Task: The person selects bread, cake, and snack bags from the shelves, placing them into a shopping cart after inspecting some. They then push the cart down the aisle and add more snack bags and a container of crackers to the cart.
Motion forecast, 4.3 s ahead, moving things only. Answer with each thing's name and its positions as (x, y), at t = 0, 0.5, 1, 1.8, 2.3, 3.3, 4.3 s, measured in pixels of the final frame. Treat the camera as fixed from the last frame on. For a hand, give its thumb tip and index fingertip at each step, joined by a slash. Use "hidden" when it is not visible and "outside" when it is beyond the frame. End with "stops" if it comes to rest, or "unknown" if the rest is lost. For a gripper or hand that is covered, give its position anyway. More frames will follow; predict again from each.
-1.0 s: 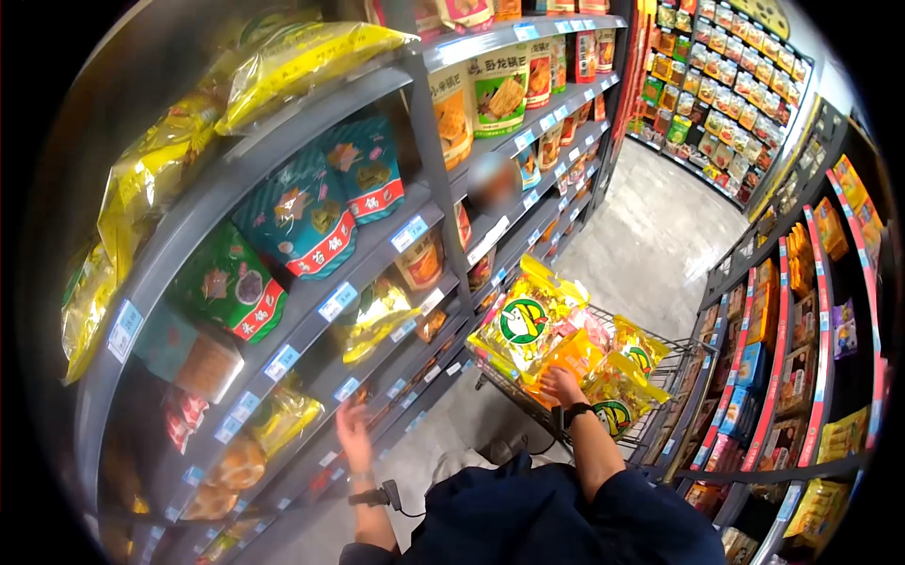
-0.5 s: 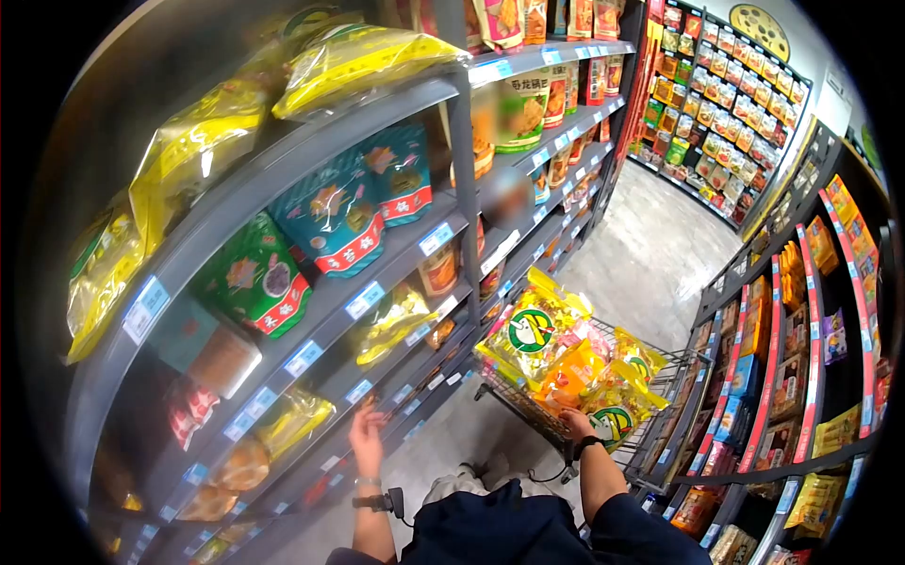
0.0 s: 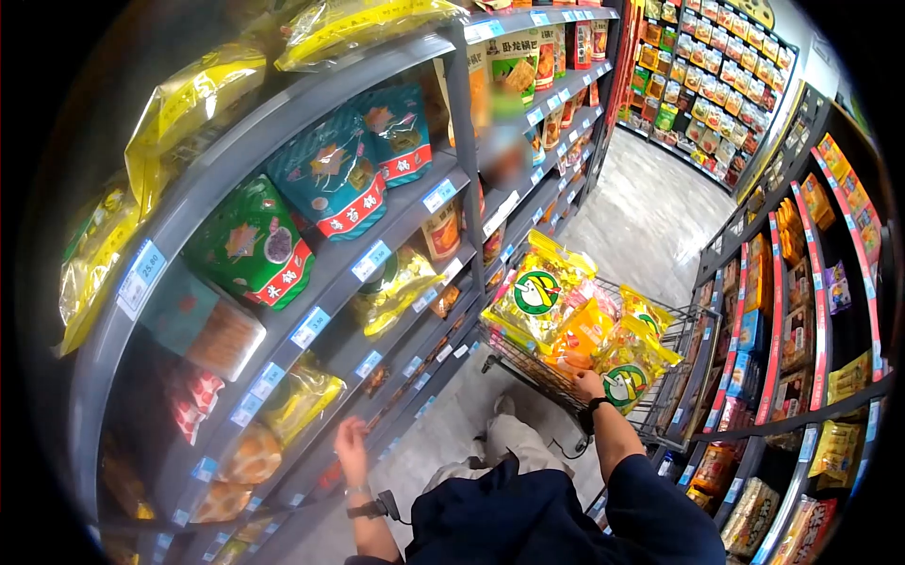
metal shopping cart: (588, 339) (590, 337) (609, 323) (643, 270) (646, 267) (649, 270) (652, 255)
left hand: (352, 421)/(355, 414) (356, 427)/(356, 421) (416, 393)/(416, 389) (483, 291)/(482, 282) (525, 263)/(523, 249) (499, 280)/(498, 270) (585, 296)/(585, 288)
right hand: (572, 373)/(576, 375) (567, 374)/(573, 377) (582, 354)/(590, 359) (662, 304)/(667, 300) (693, 335)/(697, 342) (704, 334)/(723, 325) (653, 338)/(661, 337)

